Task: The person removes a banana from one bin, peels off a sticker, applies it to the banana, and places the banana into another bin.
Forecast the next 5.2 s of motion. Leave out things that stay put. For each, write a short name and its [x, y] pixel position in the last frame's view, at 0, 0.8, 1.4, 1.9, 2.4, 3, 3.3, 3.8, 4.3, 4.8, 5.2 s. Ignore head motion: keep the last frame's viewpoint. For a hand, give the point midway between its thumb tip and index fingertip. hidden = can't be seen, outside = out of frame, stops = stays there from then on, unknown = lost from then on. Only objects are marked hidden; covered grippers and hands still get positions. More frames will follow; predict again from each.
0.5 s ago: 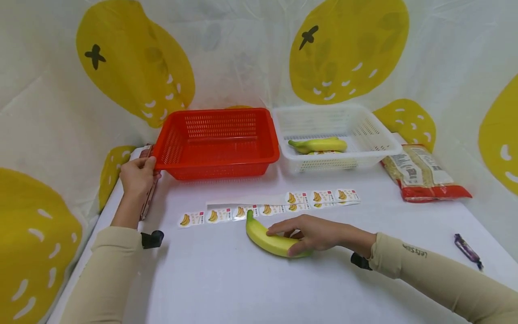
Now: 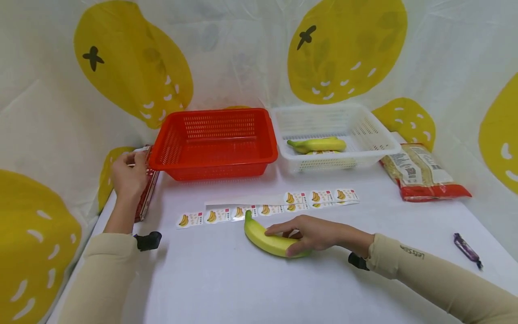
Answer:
left hand: [146, 151] [285, 199] [281, 200] [280, 199] [276, 194] [278, 195] [277, 195] [274, 195] [278, 186] [289, 194] [287, 192]
right hand: [281, 246] [281, 246] [282, 245] [283, 246] [294, 196] [289, 192] stops

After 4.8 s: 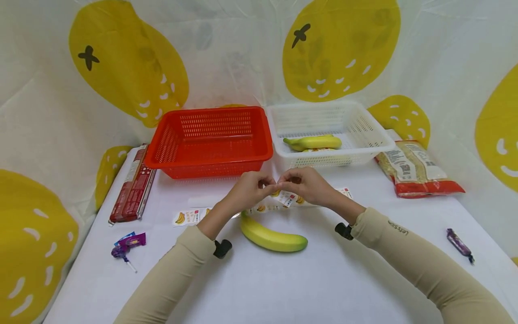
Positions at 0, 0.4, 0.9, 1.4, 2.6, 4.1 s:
white banana sticker: [282, 196] [281, 194] [276, 193] [269, 229] [267, 234] [264, 234]
left hand: [283, 191] [281, 189] [273, 191] [266, 224] [267, 234] [258, 221]
right hand: [283, 189] [285, 187] [293, 200] [287, 235] [282, 236] [280, 241]

